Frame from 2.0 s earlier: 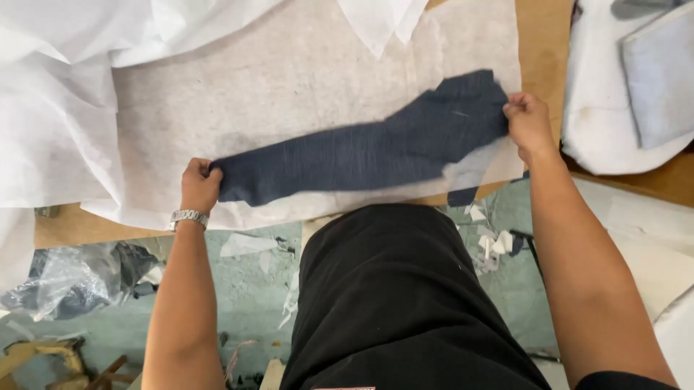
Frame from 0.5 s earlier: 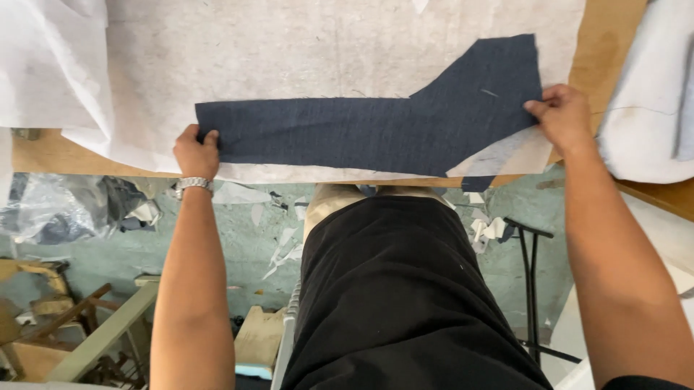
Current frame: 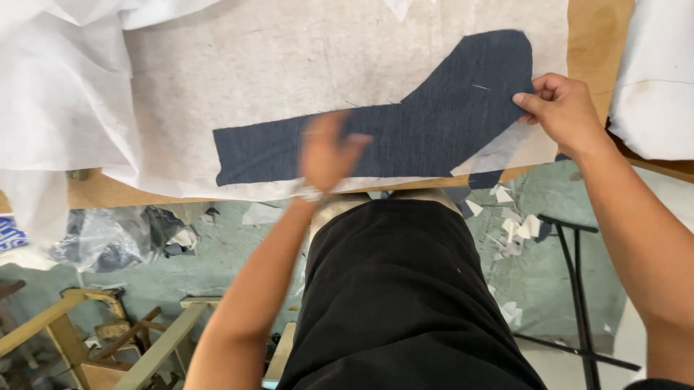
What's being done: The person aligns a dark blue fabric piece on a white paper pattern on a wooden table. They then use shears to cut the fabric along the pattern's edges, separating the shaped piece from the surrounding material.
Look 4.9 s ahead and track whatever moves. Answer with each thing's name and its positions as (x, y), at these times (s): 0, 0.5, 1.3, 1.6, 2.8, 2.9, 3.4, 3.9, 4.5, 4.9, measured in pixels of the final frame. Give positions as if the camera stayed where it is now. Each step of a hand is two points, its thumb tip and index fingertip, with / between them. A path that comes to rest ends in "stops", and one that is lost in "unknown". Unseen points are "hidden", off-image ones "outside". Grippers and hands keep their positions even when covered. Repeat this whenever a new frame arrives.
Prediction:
wide dark blue fabric piece: (385, 139) (463, 81) (346, 121) (362, 140) (367, 118) (367, 120) (379, 149) (363, 149) (356, 151) (363, 147)
left hand: (368, 137)/(349, 113) (375, 82)/(382, 52) (233, 138)/(238, 133) (248, 148)/(246, 149) (288, 126)/(290, 127) (287, 134)/(290, 137) (266, 154)/(259, 142) (221, 110)/(214, 110) (211, 118)/(179, 104) (235, 125)/(207, 103)
right hand: (516, 96)/(530, 99) (593, 131)/(588, 65) (506, 141)/(519, 144) (534, 109)/(544, 110) (541, 113)/(555, 98) (538, 114)/(551, 99) (545, 107)/(563, 87) (542, 118)/(554, 99) (473, 123)/(511, 87) (489, 126)/(522, 91)

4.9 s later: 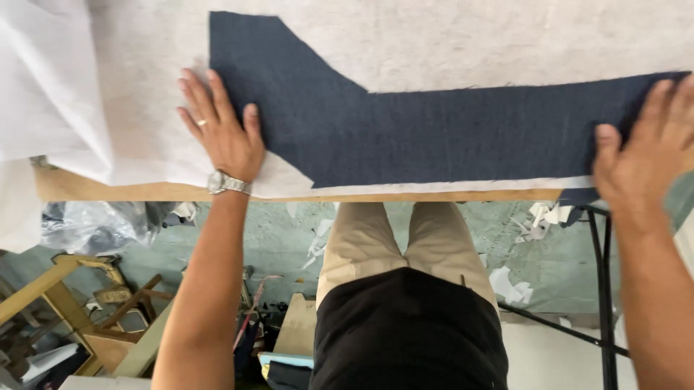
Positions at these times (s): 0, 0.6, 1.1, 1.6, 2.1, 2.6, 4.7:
wide dark blue fabric piece: (412, 136) (403, 119) (382, 127) (384, 128) (397, 135) (416, 132) (416, 60)
small dark blue fabric scrap: (578, 196) (578, 196) (578, 196) (559, 189) hidden hidden hidden
left hand: (250, 105)/(209, 71) (309, 150)/(286, 112) (294, 163)/(262, 129) (307, 162)/(271, 130) (273, 139)/(234, 115) (266, 119)/(219, 97) outside
right hand: (605, 129)/(666, 82) (559, 153)/(598, 128) (576, 198)/(598, 181) (547, 185)/(555, 189) outside (630, 118)/(671, 95) unknown

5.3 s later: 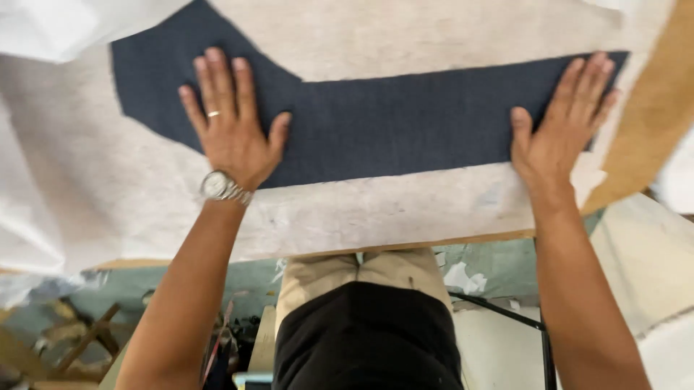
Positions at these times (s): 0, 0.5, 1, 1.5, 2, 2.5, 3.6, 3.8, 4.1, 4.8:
wide dark blue fabric piece: (342, 128) (350, 139) (358, 135) (368, 134) (369, 132) (380, 142) stops
left hand: (290, 119)/(243, 67) (237, 145)/(195, 107) (265, 162)/(212, 118) (287, 168)/(235, 121) (305, 155)/(262, 108) (308, 209)/(274, 178) (286, 185)/(251, 153) (301, 170)/(265, 135) (296, 162)/(256, 123) (338, 75)/(307, 19)
right hand: (518, 115)/(578, 68) (585, 99)/(629, 93) (610, 86)/(626, 90) (641, 87)/(661, 78) (515, 124)/(578, 57) (524, 178)/(585, 137) (544, 199)/(567, 183) (563, 157)/(589, 134) (580, 115)/(619, 80) outside

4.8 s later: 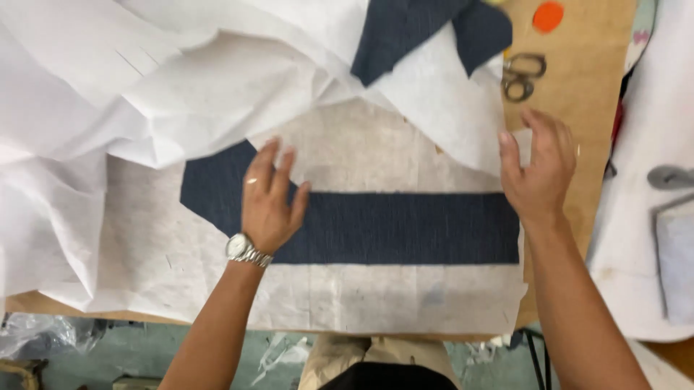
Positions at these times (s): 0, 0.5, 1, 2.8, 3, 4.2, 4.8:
narrow dark blue fabric piece: (418, 24) outside outside outside outside (336, 299) (312, 297)
large white pattern sheet: (206, 114) (180, 106) (175, 118) (147, 185) stops
left hand: (307, 180)/(291, 149) (319, 39)/(333, 25) (290, 111)/(310, 104) outside outside/(283, 388) (223, 268)/(213, 244) (157, 283)/(158, 277)
right hand: (500, 136)/(518, 114) outside outside unknown

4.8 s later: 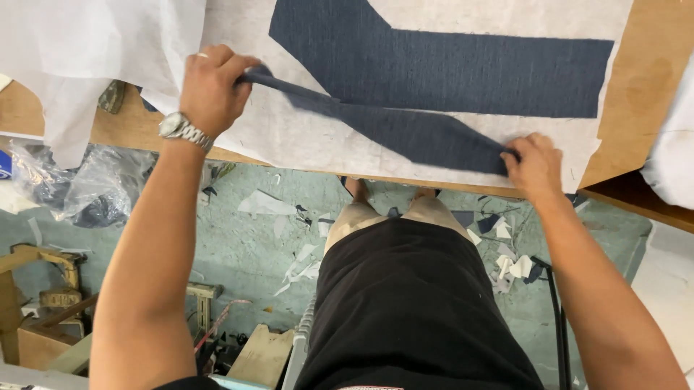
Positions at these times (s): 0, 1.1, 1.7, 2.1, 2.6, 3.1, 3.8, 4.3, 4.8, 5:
wide dark blue fabric piece: (428, 70) (428, 70) (425, 69) (430, 67) (432, 41) (429, 27) (429, 33) (432, 46) (430, 43) (423, 46)
left hand: (250, 79)/(253, 70) (266, 116)/(264, 115) outside outside outside outside (336, 7)/outside outside outside (344, 6)/outside
right hand: (506, 152)/(508, 143) (554, 147)/(570, 147) (598, 57)/(602, 41) (593, 75)/(602, 67) (615, 27)/(638, 4) (618, 16)/outside (542, 44)/(580, 3) unknown

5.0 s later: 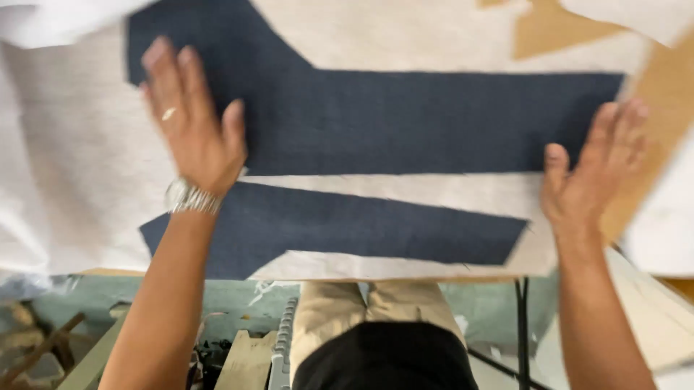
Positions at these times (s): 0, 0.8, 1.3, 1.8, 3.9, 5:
narrow dark blue fabric piece: (331, 222) (331, 222) (350, 224) (376, 213) (368, 201) (386, 184)
large white pattern sheet: (81, 108) (81, 108) (81, 108) (81, 108) (173, 211) (153, 219)
left hand: (244, 110)/(197, 63) (217, 176)/(173, 146) (221, 213)/(209, 209) (223, 206)/(214, 205) (215, 305)/(218, 290) (143, 270)/(119, 261)
right hand: (553, 154)/(609, 112) (592, 195)/(599, 187) (526, 229)/(538, 230) (555, 197)/(580, 185) (471, 231)/(486, 208) (502, 274)/(525, 250)

